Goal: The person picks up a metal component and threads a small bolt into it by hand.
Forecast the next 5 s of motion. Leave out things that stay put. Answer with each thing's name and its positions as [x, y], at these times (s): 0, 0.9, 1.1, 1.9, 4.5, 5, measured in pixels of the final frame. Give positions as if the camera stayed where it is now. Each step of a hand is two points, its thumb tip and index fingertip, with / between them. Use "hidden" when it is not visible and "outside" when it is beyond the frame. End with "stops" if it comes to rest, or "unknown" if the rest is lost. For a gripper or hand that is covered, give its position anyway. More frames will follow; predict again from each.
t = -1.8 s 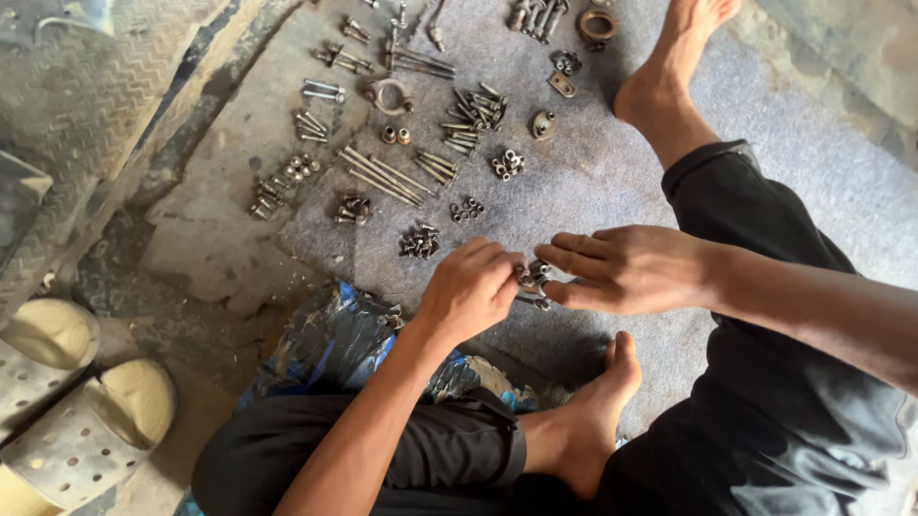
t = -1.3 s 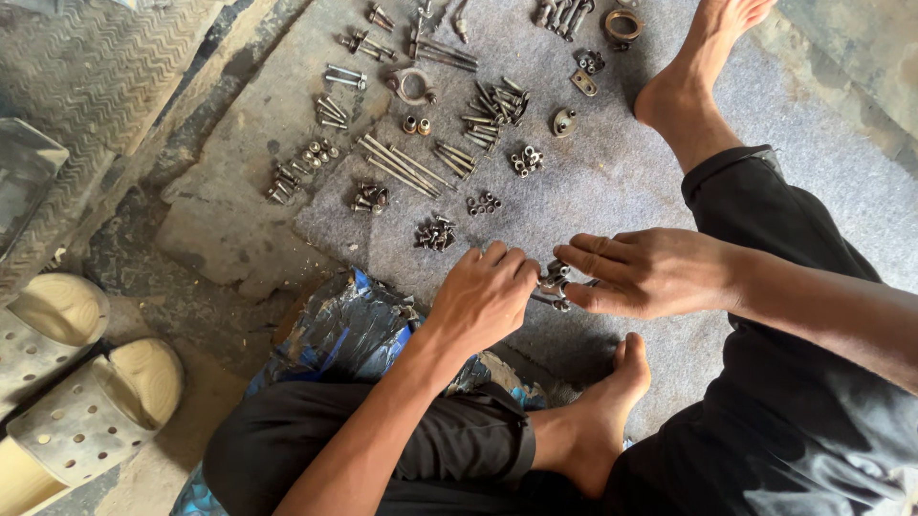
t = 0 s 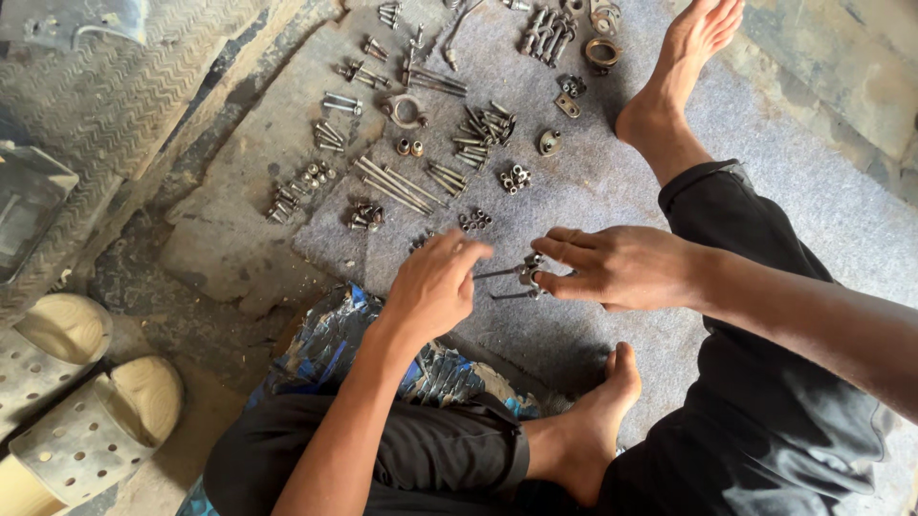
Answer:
metal rocker arm assembly: [532, 274] [530, 274] [528, 275] [526, 274] hidden [507, 257]
long thin bolt: [496, 272] [497, 278] [496, 279] [495, 275] hidden [482, 248]
left hand: [464, 276]/[481, 254] [486, 292]/[487, 288] [484, 290]/[490, 285] [482, 286]/[487, 278] [459, 291]/[449, 269] [479, 294]/[471, 272]
right hand: [591, 289]/[544, 274] [577, 279]/[544, 272] [575, 283]/[544, 273] [571, 281]/[540, 272] [518, 227]/[470, 203] [548, 267]/[512, 251]

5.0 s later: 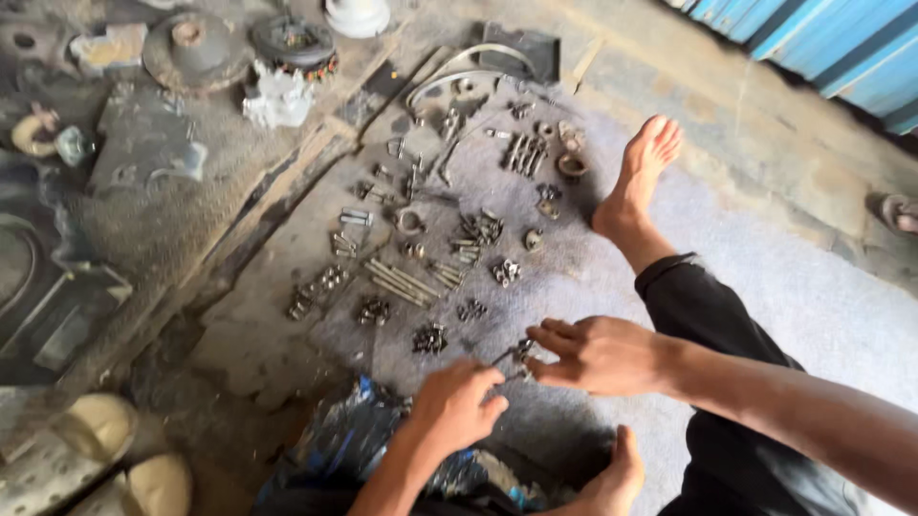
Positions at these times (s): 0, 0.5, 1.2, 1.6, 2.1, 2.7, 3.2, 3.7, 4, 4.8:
metal rocker arm assembly: [524, 358] [532, 372] [535, 373] [535, 378] [531, 379] [525, 382] stops
long thin bolt: [502, 357] hidden hidden hidden [503, 380] [505, 381] [505, 383] [505, 379] hidden hidden
left hand: [503, 398]/[494, 379] [533, 399]/[520, 392] [530, 397]/[522, 393] [531, 404]/[519, 398] [497, 388]/[491, 380] [500, 384]/[498, 380] [503, 389]/[496, 385] [521, 408]/[508, 400] stops
right hand: [558, 366]/[527, 353] [576, 387]/[542, 374] [573, 388]/[540, 376] [573, 390]/[539, 380] [573, 394]/[534, 382] [565, 394]/[527, 381] [574, 400]/[524, 386] [577, 400]/[520, 384] [575, 392]/[517, 384] [560, 395]/[514, 382]

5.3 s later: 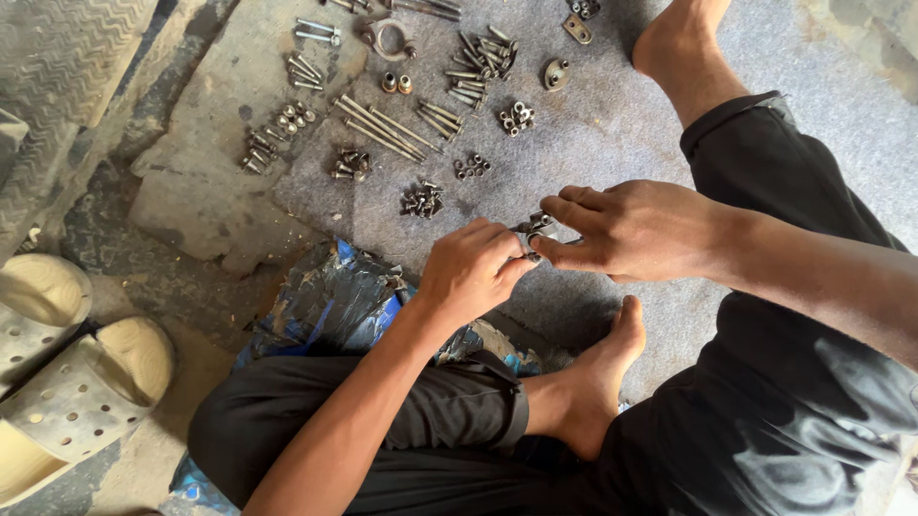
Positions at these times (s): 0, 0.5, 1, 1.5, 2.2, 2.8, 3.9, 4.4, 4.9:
left hand: [528, 261]/[516, 254] [509, 237]/[501, 222] [517, 240]/[507, 231] [551, 273]/[531, 197] [549, 266]/[532, 213] [544, 264]/[527, 208] [536, 263]/[529, 203] [549, 276]/[531, 210] [543, 274]/[531, 223]
right hand: [590, 252]/[529, 240] [590, 243]/[530, 238] [590, 244]/[530, 239] [585, 246]/[529, 236] [567, 263]/[519, 214] [563, 260]/[524, 201] [582, 265]/[516, 245] [583, 255]/[519, 244] [575, 254]/[517, 247]

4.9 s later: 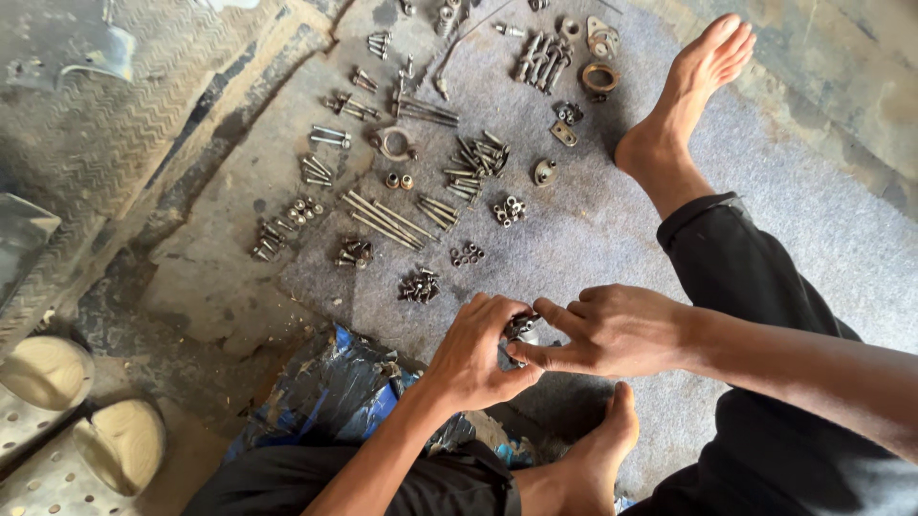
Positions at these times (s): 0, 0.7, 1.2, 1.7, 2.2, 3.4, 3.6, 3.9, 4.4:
metal rocker arm assembly: [521, 334] [520, 332] [531, 332] [539, 337] [534, 340] [541, 333] [538, 335] [536, 333] [536, 328]
left hand: [533, 367]/[522, 316] [463, 345]/[476, 295] [553, 367]/[533, 296] [544, 365]/[534, 316] [539, 365]/[528, 327] [522, 359]/[513, 351] [537, 369]/[513, 350] [551, 358]/[511, 353] [541, 357]/[511, 351]
right hand: [564, 351]/[510, 342] [571, 360]/[508, 341] [571, 361]/[513, 350] [565, 360]/[523, 347] [557, 360]/[524, 344] [563, 355]/[516, 336] [556, 354]/[525, 333] [559, 356]/[525, 331] [558, 352]/[516, 333]

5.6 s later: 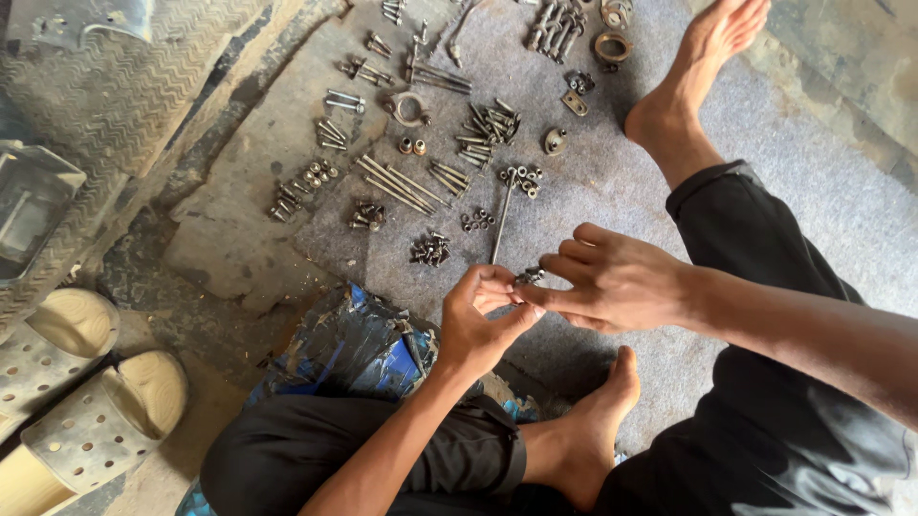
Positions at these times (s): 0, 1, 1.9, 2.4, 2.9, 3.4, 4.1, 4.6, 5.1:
metal rocker arm assembly: [529, 284] [534, 290] [548, 294] [550, 289] [542, 295] [528, 300] [523, 289] [526, 286] [530, 273]
long thin bolt: [502, 221] [502, 221] [481, 234] [488, 193] [484, 226] [480, 268] [493, 269] [470, 271] [470, 271]
left hand: [540, 311]/[517, 285] [541, 320]/[522, 277] [498, 183]/[480, 177] [496, 195]/[485, 197] [500, 253]/[507, 238] [504, 295]/[514, 285] [473, 270]/[479, 256] [401, 123]/[407, 113] [336, 51]/[312, 30]
right hand: [562, 317]/[520, 289] [569, 320]/[542, 297] [582, 314]/[551, 296] [578, 316]/[550, 294] [581, 310]/[549, 297] [566, 324]/[539, 304] [557, 312]/[527, 292] [567, 309]/[531, 289] [565, 301]/[533, 273]

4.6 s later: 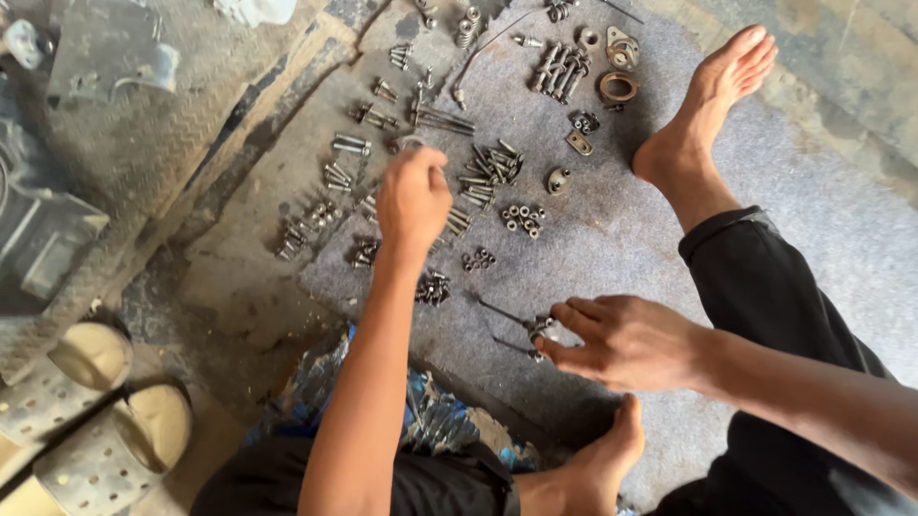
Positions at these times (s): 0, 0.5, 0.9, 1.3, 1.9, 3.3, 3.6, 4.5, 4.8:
metal rocker arm assembly: [544, 334] [549, 321] [547, 311] [545, 317] [541, 319] [550, 350] [553, 350] [534, 346] [533, 342]
small bolt: [427, 79] [427, 79] [427, 79] [421, 58] hidden [455, 358] [469, 354] [516, 351] [518, 354]
left hand: [437, 168]/[443, 160] [385, 101]/[366, 83] [425, 69]/[402, 32] [421, 57]/[408, 44] [415, 208]/[409, 206] [467, 361]/[448, 306] [466, 349]/[473, 312] [521, 370]/[510, 357] [523, 367]/[504, 363]
right hand: [584, 362]/[548, 338] [583, 354]/[551, 322] [575, 343]/[555, 313] [566, 360]/[546, 317] [575, 348]/[549, 321] [583, 388]/[547, 356] [583, 393]/[550, 357] [570, 390]/[539, 352] [568, 384]/[540, 350]

